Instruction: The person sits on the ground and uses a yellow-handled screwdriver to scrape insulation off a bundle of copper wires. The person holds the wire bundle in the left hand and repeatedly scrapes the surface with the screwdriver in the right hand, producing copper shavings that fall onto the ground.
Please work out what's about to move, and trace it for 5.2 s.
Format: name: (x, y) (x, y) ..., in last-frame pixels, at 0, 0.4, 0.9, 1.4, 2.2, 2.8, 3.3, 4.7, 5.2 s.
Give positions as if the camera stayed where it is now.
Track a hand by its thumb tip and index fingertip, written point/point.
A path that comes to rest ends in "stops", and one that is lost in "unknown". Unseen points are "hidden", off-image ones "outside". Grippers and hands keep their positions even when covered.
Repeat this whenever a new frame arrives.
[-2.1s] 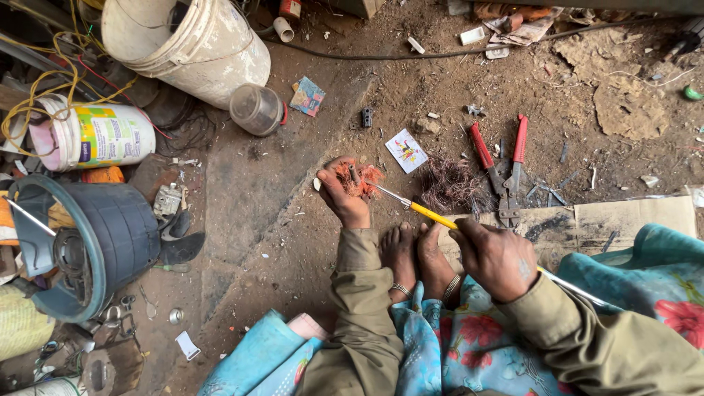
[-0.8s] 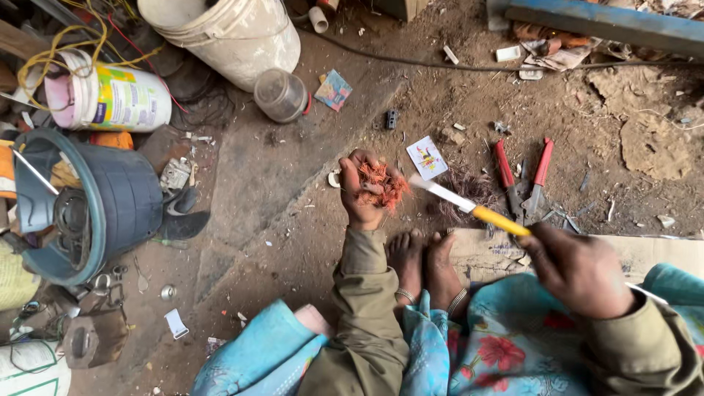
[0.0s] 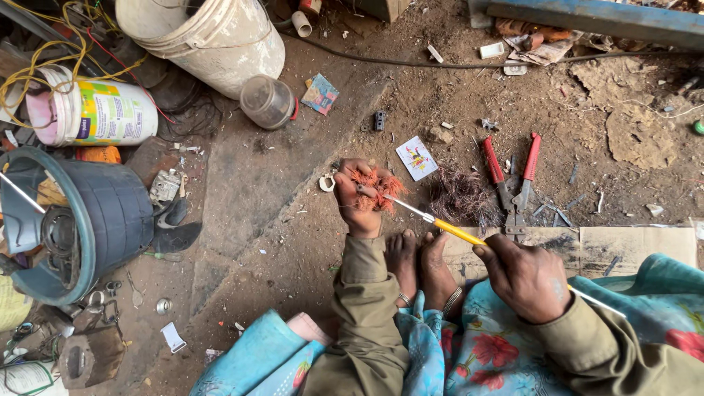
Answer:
yellow-handled screwdriver: (463, 234) (459, 230) (472, 233) (446, 233) (480, 220) (478, 243) (455, 241) (462, 235) (459, 234)
orange copper wire bundle on a metal shaft: (375, 188) (373, 187) (380, 192) (367, 186) (369, 191) (386, 198) (385, 192) (364, 194) (371, 195)
left hand: (337, 178)/(366, 169) (327, 184)/(354, 170) (342, 183)/(369, 175) (324, 182)/(351, 175) (330, 180)/(356, 174) (354, 183)/(376, 184) (354, 174)/(376, 179) (325, 183)/(349, 182) (335, 184)/(359, 184)
right hand: (479, 250)/(491, 251) (471, 247)/(482, 247) (487, 249)/(495, 247) (459, 249)/(463, 250) (496, 237)/(504, 243) (495, 261)/(514, 266) (467, 253)/(478, 260) (479, 247)/(488, 246) (475, 248)/(488, 249)

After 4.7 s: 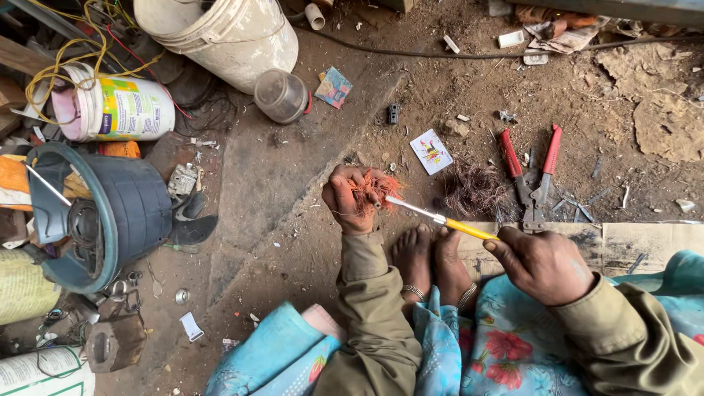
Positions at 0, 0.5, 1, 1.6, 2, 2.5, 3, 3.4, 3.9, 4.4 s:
yellow-handled screwdriver: (474, 232) (471, 232) (453, 228) (493, 217) (483, 230) (475, 222) (454, 236) (462, 239) (474, 238) (473, 236)
orange copper wire bundle on a metal shaft: (374, 191) (380, 192) (381, 182) (391, 191) (379, 194) (377, 185) (372, 186) (383, 186) (368, 194) (388, 194)
left hand: (335, 180)/(359, 179) (344, 182)/(369, 181) (336, 176)/(363, 176) (354, 177)/(383, 180) (336, 189)/(361, 183) (336, 179)/(361, 173) (334, 183)/(362, 176) (341, 167)/(368, 169) (325, 183)/(353, 179) (361, 183)/(379, 181)
right hand: (491, 245)/(501, 244) (487, 246)/(501, 246) (464, 244)/(472, 251) (508, 229)/(518, 236) (498, 243)/(515, 246) (491, 239)/(501, 239) (473, 249)/(484, 264) (475, 258)/(487, 256) (495, 254)/(502, 250) (493, 247)/(508, 253)

